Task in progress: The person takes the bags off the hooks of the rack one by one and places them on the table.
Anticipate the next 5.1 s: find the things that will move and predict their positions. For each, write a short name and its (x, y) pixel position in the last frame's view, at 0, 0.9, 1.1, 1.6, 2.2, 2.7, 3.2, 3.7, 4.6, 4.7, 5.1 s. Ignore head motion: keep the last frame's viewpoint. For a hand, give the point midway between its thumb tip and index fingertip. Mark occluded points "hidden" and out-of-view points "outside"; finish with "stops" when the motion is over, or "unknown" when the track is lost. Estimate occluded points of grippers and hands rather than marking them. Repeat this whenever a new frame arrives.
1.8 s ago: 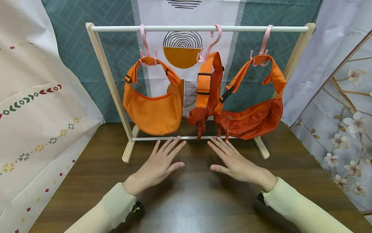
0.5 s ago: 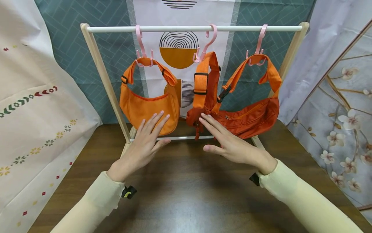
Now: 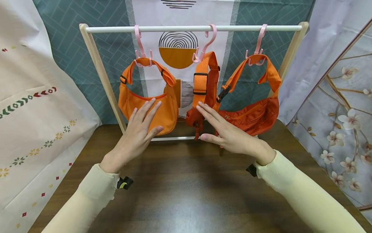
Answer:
bright orange crescent shoulder bag: (151, 115) (151, 115) (151, 115) (151, 115) (151, 115) (151, 115) (151, 115) (151, 109) (151, 122) (153, 123) (136, 120)
left hand: (160, 115) (147, 92) (142, 83) (140, 54) (141, 29) (140, 30) (140, 29) (140, 29) (124, 84) (125, 93) (104, 83)
right hand: (197, 121) (187, 107) (183, 103) (170, 89) (163, 79) (160, 72) (157, 64) (147, 44) (145, 55) (147, 55) (157, 82)

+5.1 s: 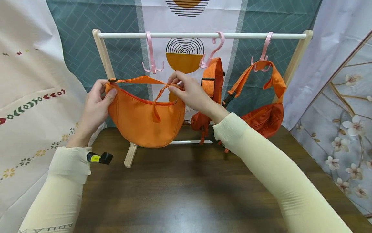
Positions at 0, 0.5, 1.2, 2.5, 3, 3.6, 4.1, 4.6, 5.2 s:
bright orange crescent shoulder bag: (146, 122) (140, 128) (138, 140) (126, 163) (125, 169) (125, 171) (125, 173) (126, 172) (125, 166)
left hand: (115, 86) (117, 73) (107, 83) (97, 123) (96, 133) (96, 144) (95, 146) (93, 145) (95, 121)
right hand: (166, 85) (167, 105) (170, 121) (154, 138) (151, 145) (151, 150) (150, 153) (150, 153) (151, 140)

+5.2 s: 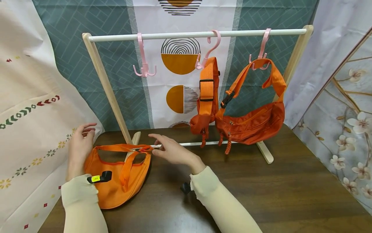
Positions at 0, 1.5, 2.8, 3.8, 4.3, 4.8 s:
left hand: (91, 126) (155, 115) (187, 86) (198, 78) (202, 82) (197, 75)
right hand: (148, 144) (218, 99) (228, 50) (216, 36) (210, 36) (205, 35)

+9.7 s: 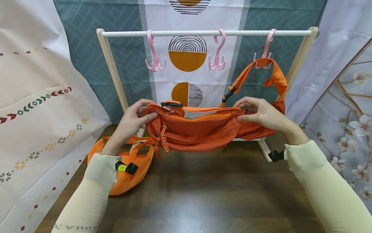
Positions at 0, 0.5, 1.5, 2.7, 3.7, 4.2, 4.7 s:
dark orange waist bag: (195, 133) (196, 145) (194, 159) (193, 166) stops
left hand: (155, 109) (159, 123) (161, 138) (162, 148) (164, 146) (179, 137) (194, 124)
right hand: (234, 113) (233, 126) (227, 141) (222, 149) (224, 148) (231, 134) (242, 120)

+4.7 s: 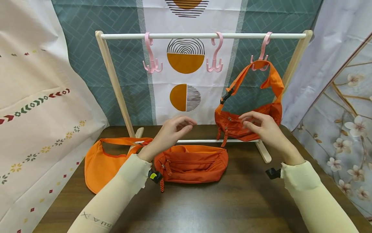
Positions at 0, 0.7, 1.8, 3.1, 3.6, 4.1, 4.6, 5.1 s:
dark orange waist bag: (248, 123) (248, 123) (248, 123) (249, 124) (244, 122) (244, 118) (252, 149) (247, 133)
left hand: (192, 125) (208, 105) (234, 86) (234, 82) (240, 71) (252, 52) (260, 60) (261, 64)
right hand: (240, 121) (255, 105) (272, 51) (263, 35) (262, 35) (263, 35) (263, 36) (272, 36)

